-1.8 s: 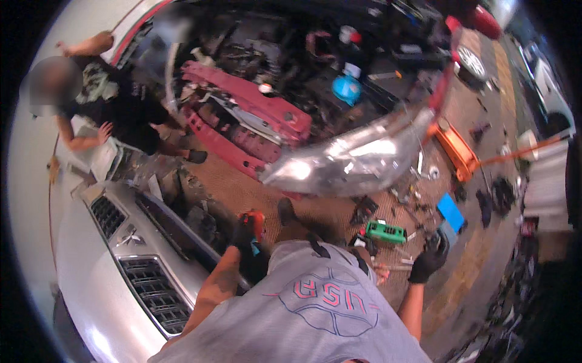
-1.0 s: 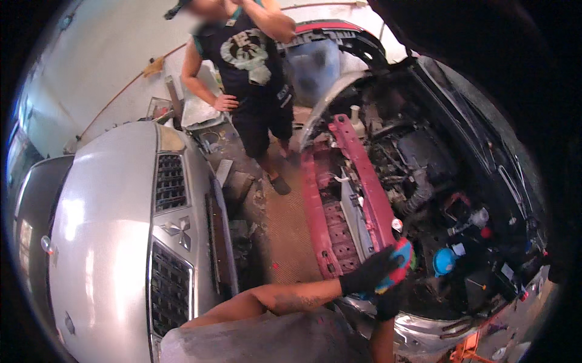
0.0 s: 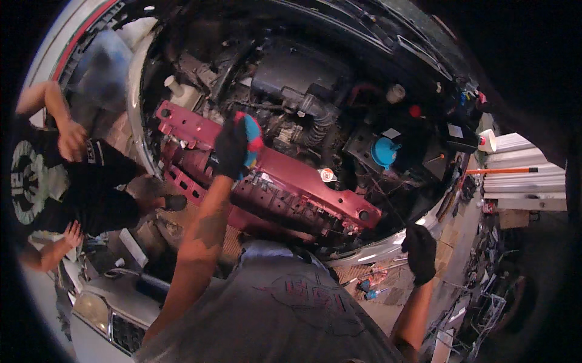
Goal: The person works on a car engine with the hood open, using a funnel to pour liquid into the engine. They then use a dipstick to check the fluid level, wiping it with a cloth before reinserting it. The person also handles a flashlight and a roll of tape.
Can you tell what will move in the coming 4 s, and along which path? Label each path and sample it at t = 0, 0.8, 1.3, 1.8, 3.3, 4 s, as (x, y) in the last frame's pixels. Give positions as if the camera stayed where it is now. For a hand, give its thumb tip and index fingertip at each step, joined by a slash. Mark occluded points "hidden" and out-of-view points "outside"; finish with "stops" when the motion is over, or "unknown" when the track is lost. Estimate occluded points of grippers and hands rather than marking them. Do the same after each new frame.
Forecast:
multicolored cloth: (249, 141) (268, 147) (270, 148) (271, 148) (261, 150) (269, 148)
metal dipstick: (389, 201) (382, 185) hidden hidden hidden hidden
left hand: (241, 122)/(240, 122) (271, 139)/(260, 138) (270, 138)/(259, 137) (270, 138)/(261, 138) (273, 143)/(263, 141) (270, 149)/(262, 141)
right hand: (410, 230)/(406, 229) (393, 203)/(398, 188) (397, 200)/(401, 186) (396, 198)/(399, 185) (347, 174)/(345, 161) (331, 175)/(333, 165)

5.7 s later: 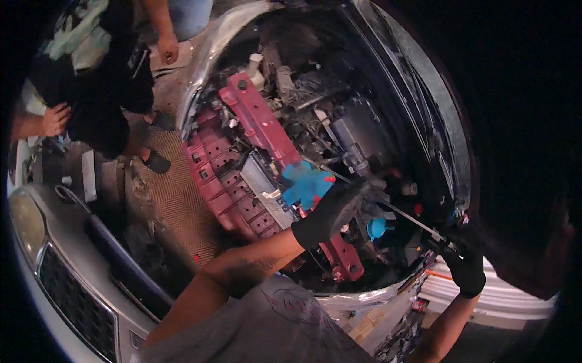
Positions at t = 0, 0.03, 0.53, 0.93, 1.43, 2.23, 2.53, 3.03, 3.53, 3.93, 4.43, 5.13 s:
metal dipstick: (400, 212) (398, 211) (374, 195) (389, 204) (402, 224) (390, 216) (396, 224) (392, 223) (395, 223) (393, 225) (387, 224) (380, 217)
left hand: (363, 182)/(383, 183) (360, 181)/(381, 182) (363, 190)/(380, 197) (393, 204)/(409, 201) (410, 256)/(422, 264) (401, 222)/(417, 223) (395, 240)/(413, 223) (399, 237)/(405, 232) (396, 236)/(408, 221) (392, 234)/(404, 224) (393, 228)/(391, 240) (391, 223)/(400, 215)
right hand: (443, 253)/(447, 236) (443, 251)/(449, 234) (456, 235)/(461, 218) (484, 246)/(493, 230) (354, 266)/(354, 244) (400, 253)/(396, 224) (440, 255)/(444, 236) (445, 257)/(446, 250) (445, 261)/(443, 255) (443, 259)/(442, 251) (437, 256)/(434, 237) (421, 254)/(420, 234)

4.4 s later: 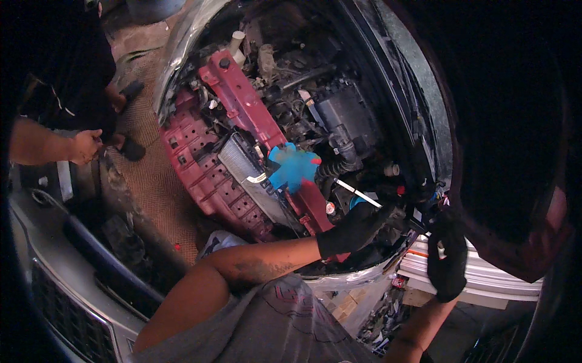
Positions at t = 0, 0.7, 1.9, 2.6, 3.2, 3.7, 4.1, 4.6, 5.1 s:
multicolored cloth: (294, 167) (294, 167) (294, 167) (294, 167) (294, 167) (299, 161) (341, 220) (307, 132) (293, 171)
metal dipstick: (382, 208) (376, 202) (421, 238) (410, 229) (366, 204) (365, 239) (351, 242) (333, 247) (395, 249)
left hand: (388, 212)/(385, 223) (387, 207)/(394, 199) (384, 211)/(395, 210) (367, 185)/(373, 189) (362, 207)/(366, 211) (287, 173)/(292, 155) (326, 215)/(322, 209) (309, 130)/(298, 135) (290, 184)/(291, 161)
right hand: (431, 239)/(430, 222) (415, 237)/(415, 218) (341, 230)/(353, 212) (343, 199)/(346, 175) (384, 234)/(386, 219) (346, 274)/(344, 269) (308, 259)/(315, 250) (320, 280)/(318, 272) (371, 275)/(373, 267)

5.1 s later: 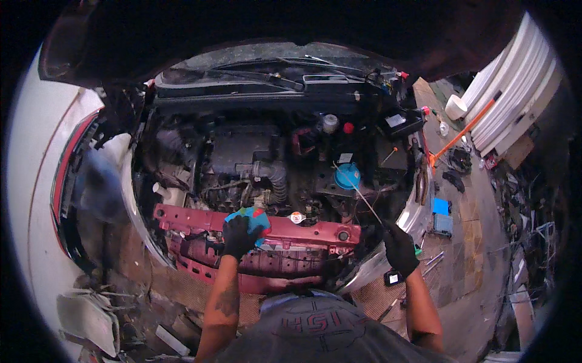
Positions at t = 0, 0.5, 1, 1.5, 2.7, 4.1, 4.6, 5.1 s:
multicolored cloth: (250, 222) (239, 228) (231, 230) (235, 228) (244, 225) (260, 233) stops
metal dipstick: (362, 197) (276, 122) (231, 85) (243, 82) stops
black plastic fluid bottle: (401, 123) (401, 123) (401, 123) (401, 123) (357, 255) (390, 285) (403, 283) (403, 272)
red bottle cap: (426, 111) (426, 111) (426, 111) (426, 111) (382, 222) hidden hidden (459, 265)
left hand: (261, 231)/(248, 216) (263, 214)/(254, 211) (265, 220)/(257, 216) (261, 221)/(254, 220) (271, 225)/(261, 206) (394, 292)/(388, 273) (409, 293)/(410, 275) (398, 283)/(397, 262)
right hand: (384, 234)/(384, 223) (318, 145)/(315, 138) (245, 90)/(247, 85) (321, 98)/(324, 81) (365, 264)/(388, 239) (418, 284)/(421, 269) (427, 293)/(427, 283) (435, 284)/(433, 266)

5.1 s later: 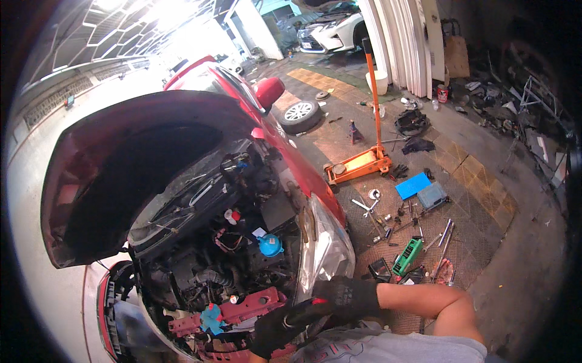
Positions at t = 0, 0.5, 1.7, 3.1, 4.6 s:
black plastic fluid bottle: (298, 317) (308, 322) (320, 325) (327, 326) (321, 321)
red bottle cap: (319, 301) (333, 314) (330, 316) (345, 315) hidden
left hand: (305, 326)/(294, 308) (313, 330)/(303, 317) (317, 334)/(311, 319) (324, 334)/(316, 321) (323, 332)/(309, 317)
right hand: (327, 321)/(307, 307) (336, 321)/(320, 303) (348, 320)/(332, 311) (346, 324)/(340, 313) (374, 300)/(370, 282)

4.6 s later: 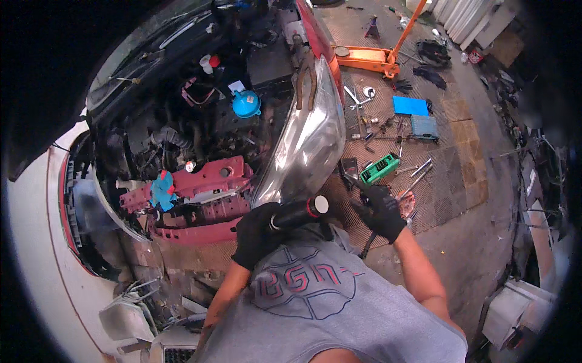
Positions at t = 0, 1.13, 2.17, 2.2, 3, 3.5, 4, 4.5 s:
black plastic fluid bottle: (291, 216) (285, 225) (189, 172) (189, 170) (169, 166) (172, 174) (171, 174) (166, 175)
white foil bottle seal: (321, 204) hidden (192, 157) (188, 154) (170, 151) (170, 153) (170, 155) (171, 158)
left hand: (290, 231)/(278, 208) (283, 238)/(273, 215) (193, 189)/(183, 169) (192, 185)/(181, 165) (187, 168)/(172, 150) (193, 161)/(184, 148) (193, 164)/(182, 150) (186, 163)/(173, 149)
right hand: (358, 209)/(360, 186) (312, 219)/(315, 212) (199, 169)/(194, 158) (195, 164)/(191, 155) (171, 160)/(172, 154) (179, 165)/(178, 144) (196, 157)/(198, 148) (168, 165)/(172, 154)

